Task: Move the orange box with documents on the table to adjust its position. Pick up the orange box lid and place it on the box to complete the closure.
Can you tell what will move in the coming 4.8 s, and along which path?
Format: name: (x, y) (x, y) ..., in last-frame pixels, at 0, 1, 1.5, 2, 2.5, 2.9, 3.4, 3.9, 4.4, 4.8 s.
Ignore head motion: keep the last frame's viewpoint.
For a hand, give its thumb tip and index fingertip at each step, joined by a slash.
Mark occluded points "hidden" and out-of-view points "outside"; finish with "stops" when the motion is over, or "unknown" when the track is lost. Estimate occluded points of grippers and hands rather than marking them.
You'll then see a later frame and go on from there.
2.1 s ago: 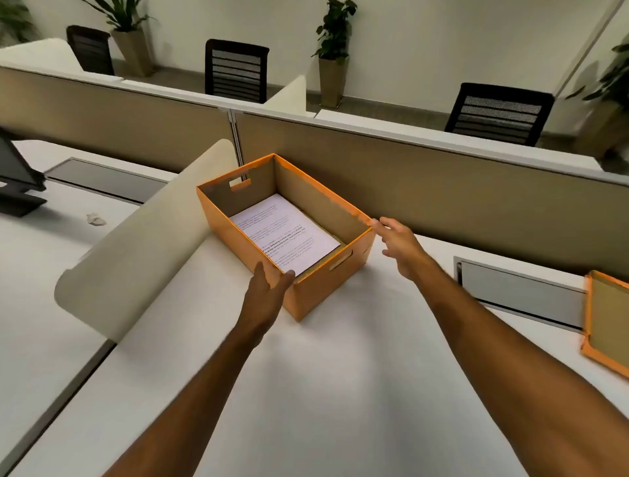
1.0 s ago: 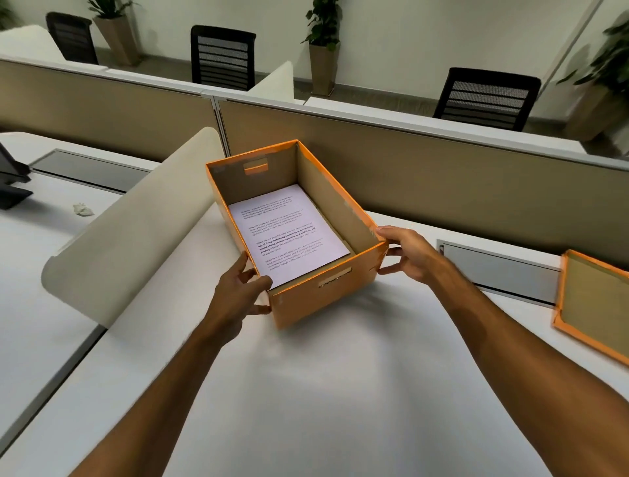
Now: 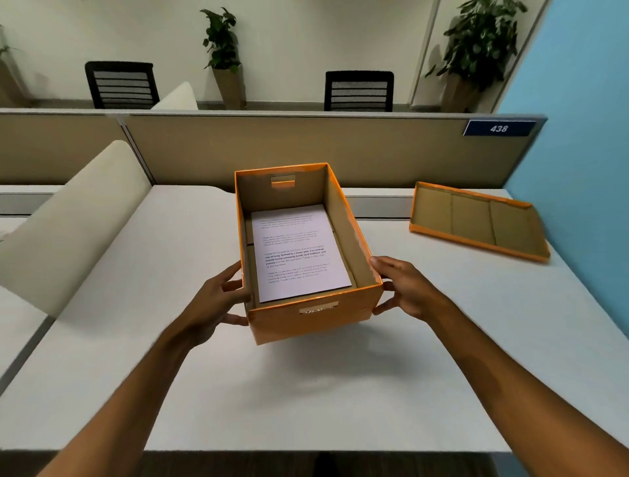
orange cardboard box with documents: (303, 254) (352, 310) (281, 311) stops
orange box lid: (478, 221) (478, 221) (478, 221) (478, 221) (478, 221) (478, 221) (445, 233) (440, 237) (433, 234) (427, 226)
left hand: (258, 290)/(248, 260) (299, 367)/(291, 327) (303, 363)/(285, 326) (365, 321)/(348, 282) (438, 265)/(425, 244) (470, 235)/(455, 225) (470, 239)/(459, 244) (472, 241)/(469, 242) (466, 232)/(462, 235) (481, 236)/(465, 228)
right hand: (373, 261)/(364, 264) (436, 368)/(426, 357) (441, 359)/(432, 351) (472, 326)/(464, 318) (513, 278)/(505, 273) (543, 250)/(536, 248) (549, 247)/(549, 243) (551, 252)/(544, 250) (543, 249)/(543, 245) (537, 257)/(534, 255)

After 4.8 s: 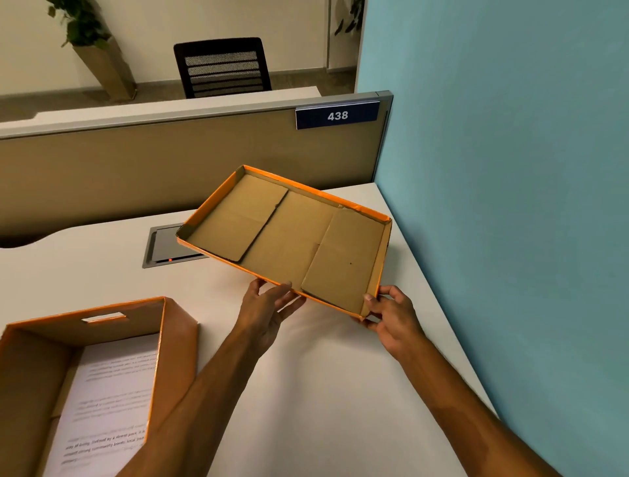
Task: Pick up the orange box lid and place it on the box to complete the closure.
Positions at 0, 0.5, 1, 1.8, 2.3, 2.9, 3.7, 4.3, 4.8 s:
orange box lid: (291, 241) (239, 274) (179, 332) (107, 367) (20, 444) outside outside outside (44, 412)
left hand: (287, 288)/(278, 273) (188, 326)/(193, 305) (22, 423)/(54, 396) outside outside outside outside outside outside
right hand: (364, 301)/(366, 294) (354, 323)/(363, 321) (291, 391)/(281, 379) outside/(206, 463) outside unknown

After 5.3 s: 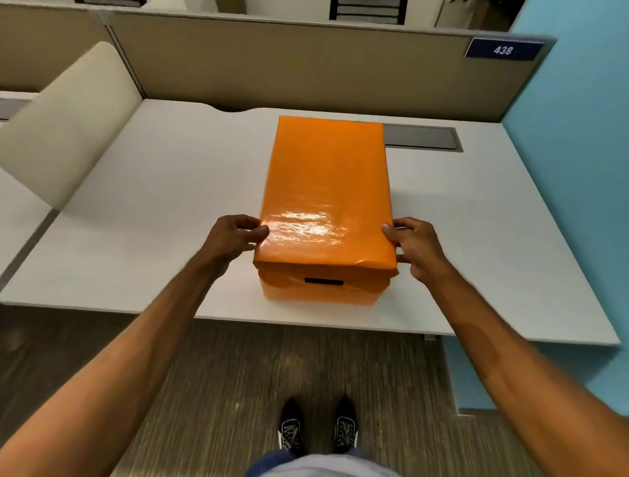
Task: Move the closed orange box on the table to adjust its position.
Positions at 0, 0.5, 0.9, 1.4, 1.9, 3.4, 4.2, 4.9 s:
orange cardboard box with documents: (322, 283) (322, 283) (322, 283) (322, 283) (322, 283) (322, 281) (308, 252) (209, 199)
orange box lid: (327, 192) (327, 202) (326, 203) (327, 203) (327, 208) (329, 205) (310, 174) (209, 128)
left hand: (266, 227)/(264, 224) (267, 233)/(266, 231) (270, 235)/(259, 219) (277, 198)/(268, 191) (282, 142)/(283, 153) (284, 191)/(273, 177) (254, 164)/(251, 163) (152, 124)/(153, 128)
right hand: (384, 223)/(388, 220) (382, 234)/(385, 230) (383, 234)/(391, 226) (379, 202)/(384, 200) (376, 149)/(375, 153) (376, 189)/(385, 182) (361, 169)/(365, 169) (251, 125)/(262, 122)

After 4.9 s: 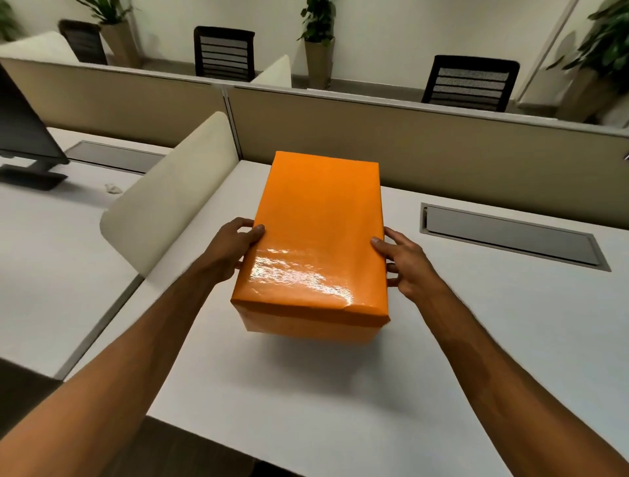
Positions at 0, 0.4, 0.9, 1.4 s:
orange cardboard box with documents: (311, 328) (251, 271) (231, 234) (229, 228)
orange box lid: (318, 232) (270, 198) (252, 175) (249, 172)
left hand: (260, 224)/(258, 223) (218, 184)/(220, 186) (209, 162)/(212, 167) (207, 160)/(210, 164)
right hand: (370, 237)/(377, 227) (312, 201)/(323, 197) (288, 180)/(302, 178) (283, 175)/(299, 174)

